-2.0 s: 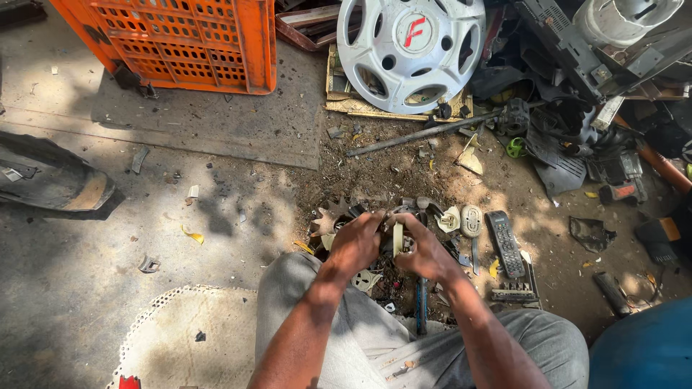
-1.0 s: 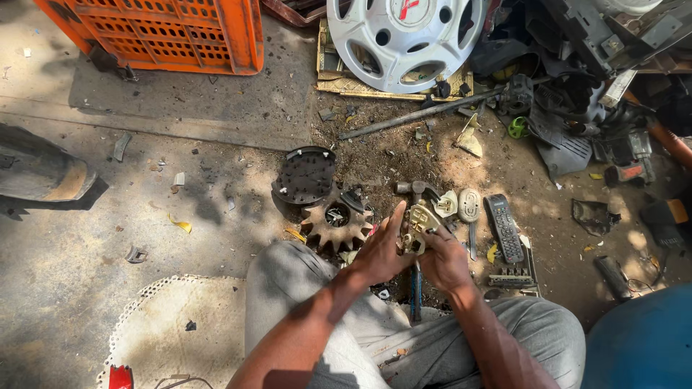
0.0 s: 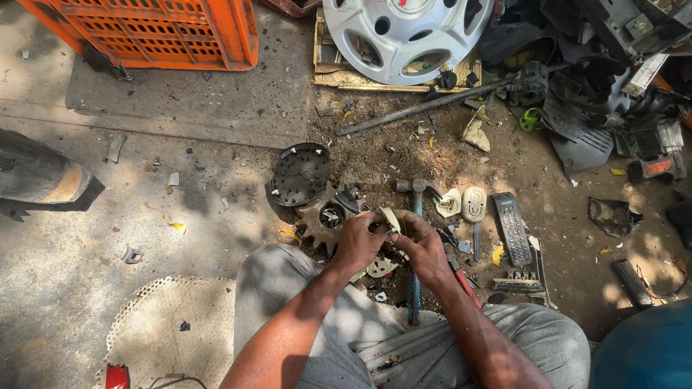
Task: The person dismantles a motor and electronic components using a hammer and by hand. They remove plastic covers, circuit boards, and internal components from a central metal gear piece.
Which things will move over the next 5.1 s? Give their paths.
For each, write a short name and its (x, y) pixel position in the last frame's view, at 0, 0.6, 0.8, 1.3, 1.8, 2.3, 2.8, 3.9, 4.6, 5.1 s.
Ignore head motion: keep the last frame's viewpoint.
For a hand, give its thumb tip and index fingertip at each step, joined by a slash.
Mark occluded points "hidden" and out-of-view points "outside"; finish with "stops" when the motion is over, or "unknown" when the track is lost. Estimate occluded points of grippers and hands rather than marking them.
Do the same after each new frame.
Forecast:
blue-handled claw hammer: (415, 249) (415, 249) (415, 249) (417, 237) (386, 237) (381, 235) (394, 229) (391, 232) (389, 229) (401, 230)
cream socket piece with brass contacts: (390, 221) (406, 215) (377, 208) (358, 204) (349, 194) (355, 212) (356, 212) (359, 215) (364, 224) (358, 206)
left hand: (389, 226)/(386, 221) (397, 239)/(390, 221) (367, 221)/(364, 216) (347, 218)/(340, 214) (344, 214)/(337, 223) (341, 227)/(334, 233) (335, 223)/(332, 229) (337, 211)/(335, 212) (335, 215)/(323, 208) (336, 213)/(321, 197)
right hand: (395, 238)/(395, 217) (416, 219)/(410, 206) (420, 227)/(425, 215) (420, 237)/(421, 238) (407, 256)/(410, 229) (400, 262)/(401, 235) (406, 251)/(414, 223) (403, 256)/(408, 230) (400, 250)/(401, 222) (412, 253)/(416, 224)

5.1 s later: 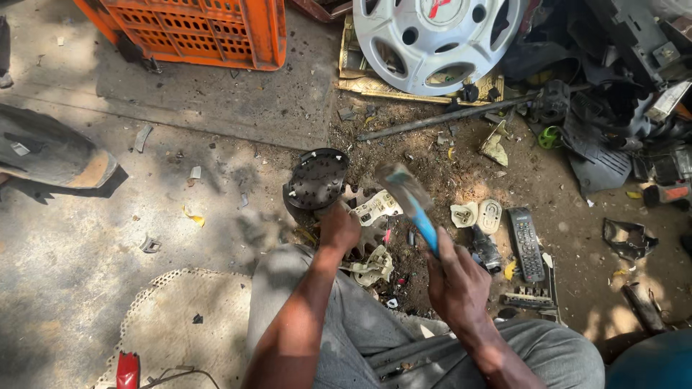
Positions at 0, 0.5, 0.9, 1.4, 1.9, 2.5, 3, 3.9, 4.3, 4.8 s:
cream socket piece with brass contacts: (376, 207) (365, 209) (381, 206) (396, 229) hidden hidden hidden hidden hidden hidden
large cream multi-socket faceplate: (378, 260) (378, 260) (378, 260) (378, 260) (378, 260) (378, 260) (378, 260) (378, 260) (378, 260) (398, 258)
left hand: (354, 213)/(341, 196) (355, 213)/(352, 212) (369, 202)/(375, 207) (399, 227)/(398, 235) (379, 208)/(379, 215) (387, 210)/(388, 218) (398, 245)/(382, 246) (369, 200)/(372, 202) (388, 226)/(389, 220) (416, 264)/(410, 237)
right hand: (433, 257)/(440, 228) (426, 246)/(434, 218) (434, 239)/(432, 236) (415, 239)/(414, 224) (401, 246)/(417, 246) (388, 257)/(393, 246) (409, 247)/(417, 236) (380, 271)/(392, 239) (385, 272)/(393, 235) (405, 269)/(410, 232)

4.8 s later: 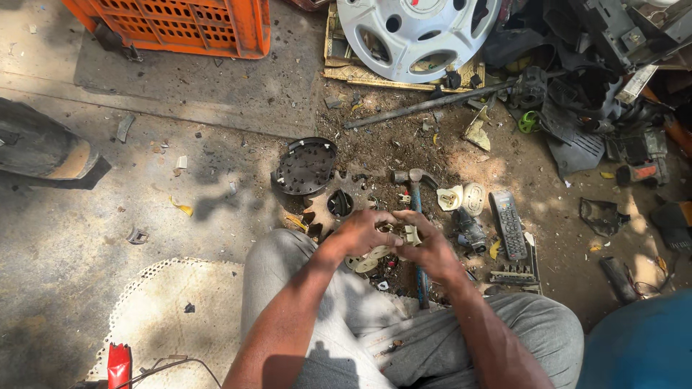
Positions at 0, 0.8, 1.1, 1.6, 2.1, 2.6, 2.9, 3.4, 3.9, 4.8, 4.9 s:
large cream multi-socket faceplate: (387, 240) (386, 215) (384, 228) (438, 218) hidden hidden hidden hidden hidden hidden hidden
small cream three-hole socket fragment: (362, 263) (362, 263) (362, 263) (362, 263) (362, 263) (362, 263) (362, 263) (362, 263) (379, 241) (380, 192) (381, 193)
bunch of small brass contacts: hidden hidden hidden (373, 202) (360, 198) (391, 236) (402, 240) hidden hidden hidden hidden
left hand: (404, 245)/(397, 219) (353, 193)/(355, 189) (373, 205)/(377, 201) (375, 199)/(372, 199) (351, 185)/(356, 191) (383, 211)/(387, 205) (376, 209)/(369, 180) (334, 186)/(335, 183) (354, 189)/(354, 186) (372, 192)/(374, 186) (375, 194)/(374, 188)
right hand: (394, 251)/(398, 215) (435, 223)/(430, 201) (393, 245)/(393, 226) (450, 207)/(431, 202) (679, 265)/(641, 245) (406, 207)/(385, 204) (421, 206)/(410, 202) (295, 272)/(289, 265) (390, 244)/(387, 237) (388, 208)/(390, 197) (388, 210)/(389, 202)

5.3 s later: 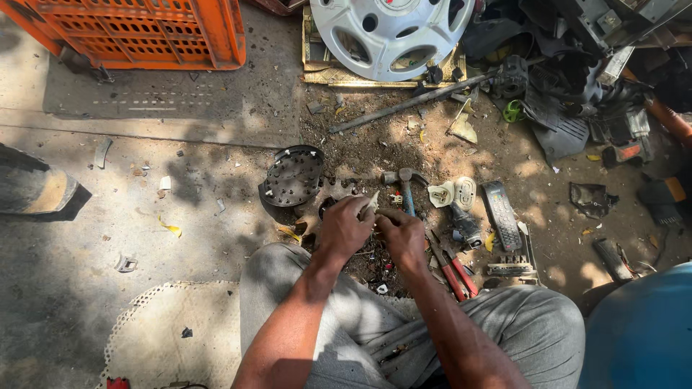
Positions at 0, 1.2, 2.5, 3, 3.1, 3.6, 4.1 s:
round black perforated plastic cover: (293, 176) (293, 176) (293, 176) (310, 148) (335, 162) (464, 199) hidden
small cream three-hole socket fragment: (370, 205) (332, 194) (258, 194) (295, 188) (316, 193) (446, 206) hidden
broken cream plug cover: (440, 194) (440, 194) (265, 194) (296, 192) (317, 197) (447, 211) hidden
left hand: (368, 209)/(364, 211) (321, 185)/(327, 184) (250, 190)/(248, 188) (286, 176)/(288, 174) (306, 177)/(305, 175) (319, 186)/(345, 190) (345, 189)/(362, 200)
right hand: (380, 218)/(378, 213) (402, 185)/(405, 178) (357, 176)/(361, 178) (334, 162)/(334, 159) (356, 179)/(354, 175) (474, 232)/(466, 224) outside/(690, 295)

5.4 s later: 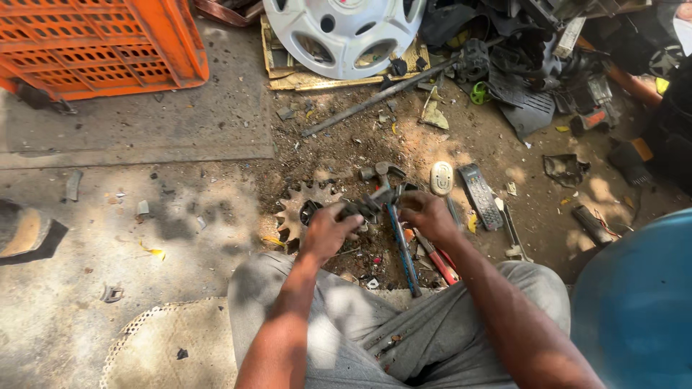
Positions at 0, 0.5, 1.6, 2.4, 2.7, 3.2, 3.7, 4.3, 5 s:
blue-handled claw hammer: (396, 221) (394, 213) (357, 210) (379, 199) (369, 205) (379, 205) (368, 204) (383, 224) (383, 224)
black plastic electronic housing: (398, 201) (412, 180) stops
narrow silver metal strip: (368, 201) (334, 208) (320, 200) (319, 193) (318, 194) (321, 198) (327, 196) (361, 204) (353, 200)
left hand: (355, 222)/(359, 219) (332, 225)/(320, 215) (327, 215)/(311, 203) (321, 207)/(312, 206) (318, 203)/(311, 204) (316, 207)/(309, 206) (330, 201)/(314, 204) (357, 218)/(353, 214) (348, 204)/(357, 204)
right hand: (401, 220)/(398, 205) (390, 218)/(392, 220) (375, 227)/(376, 202) (380, 225)/(387, 198) (377, 230)/(378, 204) (380, 232)/(383, 205) (374, 230)/(376, 202) (375, 211)/(378, 206) (379, 211)/(376, 208)

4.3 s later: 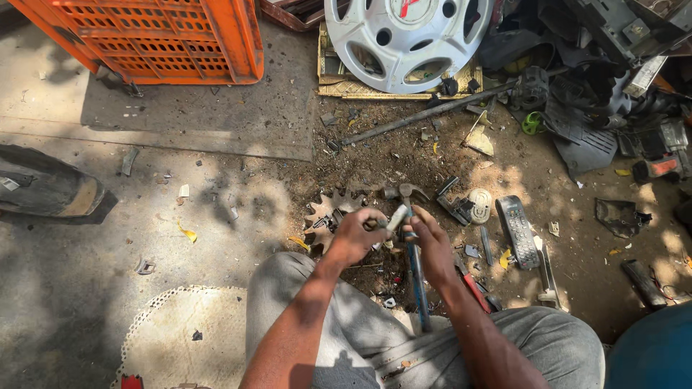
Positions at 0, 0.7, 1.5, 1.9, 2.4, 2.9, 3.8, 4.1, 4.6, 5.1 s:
black plastic electronic housing: (454, 202) (454, 202) (454, 202) (454, 202) (454, 202) (454, 202) (454, 202) (459, 188) hidden hidden
black remote control: (518, 232) (518, 232) (518, 232) (518, 232) (518, 232) (518, 232) (518, 232) (518, 232) (518, 232) (473, 195)
left hand: (389, 232)/(386, 227) (383, 217)/(392, 218) (234, 291)/(248, 281) (333, 220)/(330, 208) (341, 219)/(334, 205) (409, 257)/(404, 240) (386, 225)/(383, 220) (404, 243)/(402, 239) (401, 237)/(397, 235) (409, 227)/(398, 209)
right hand: (409, 227)/(412, 223) (413, 228)/(411, 226) (390, 272)/(382, 248) (407, 238)/(410, 229) (402, 250)/(411, 247) (417, 235)/(405, 228) (510, 190)/(508, 189) (453, 209)/(455, 195) (626, 201)/(611, 184) (475, 219)/(480, 201)

